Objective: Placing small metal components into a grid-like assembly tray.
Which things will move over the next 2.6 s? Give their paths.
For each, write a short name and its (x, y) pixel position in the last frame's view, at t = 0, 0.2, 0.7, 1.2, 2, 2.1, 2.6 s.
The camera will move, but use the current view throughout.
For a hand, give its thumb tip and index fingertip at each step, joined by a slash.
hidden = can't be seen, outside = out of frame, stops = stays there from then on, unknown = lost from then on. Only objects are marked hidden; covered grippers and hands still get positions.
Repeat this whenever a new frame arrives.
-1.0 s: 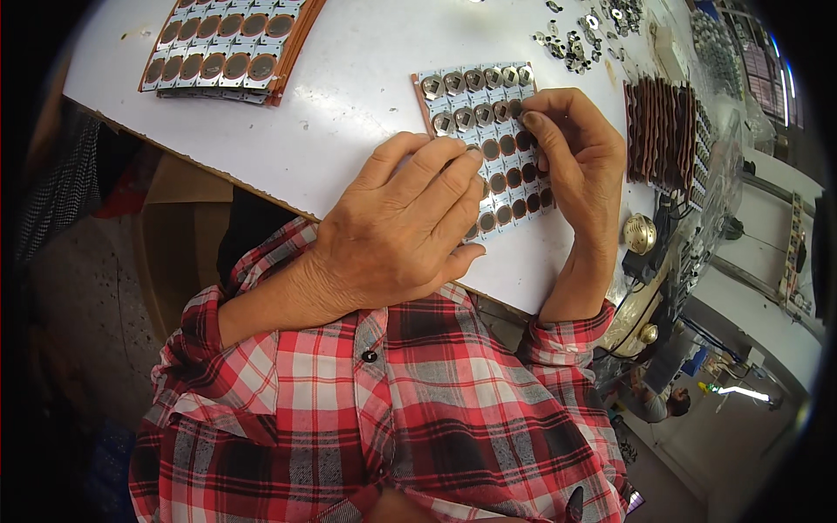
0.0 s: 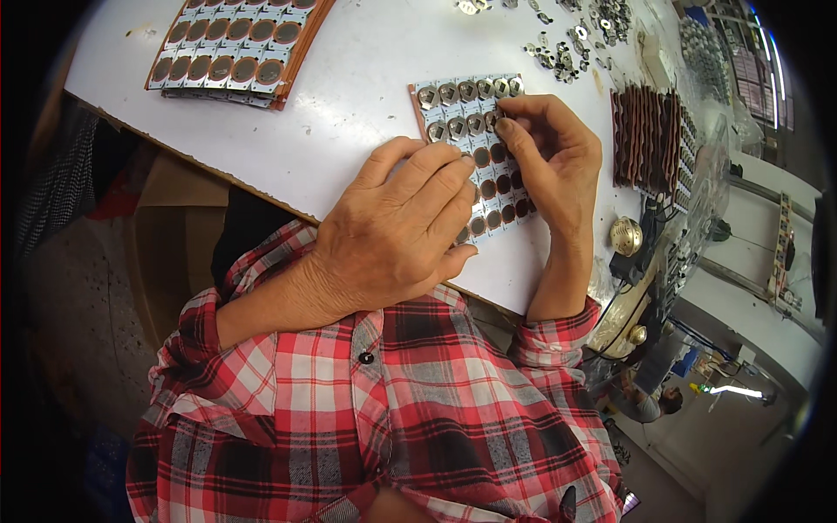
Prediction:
light blue grid tray card: (475, 161) (478, 160) (481, 163) (462, 149) (465, 147) (465, 147) (471, 152)
small round metal component: (501, 115) (506, 119) (505, 120) (488, 104) stops
small round metal component: hidden hidden hidden hidden (562, 100) (545, 112) (519, 102)
right hand: (502, 126)/(506, 112) (513, 119)/(519, 112) (509, 124)/(510, 117) (582, 104)/(583, 89) (565, 105)/(558, 89) (553, 106)/(548, 85) (519, 109)/(522, 90)

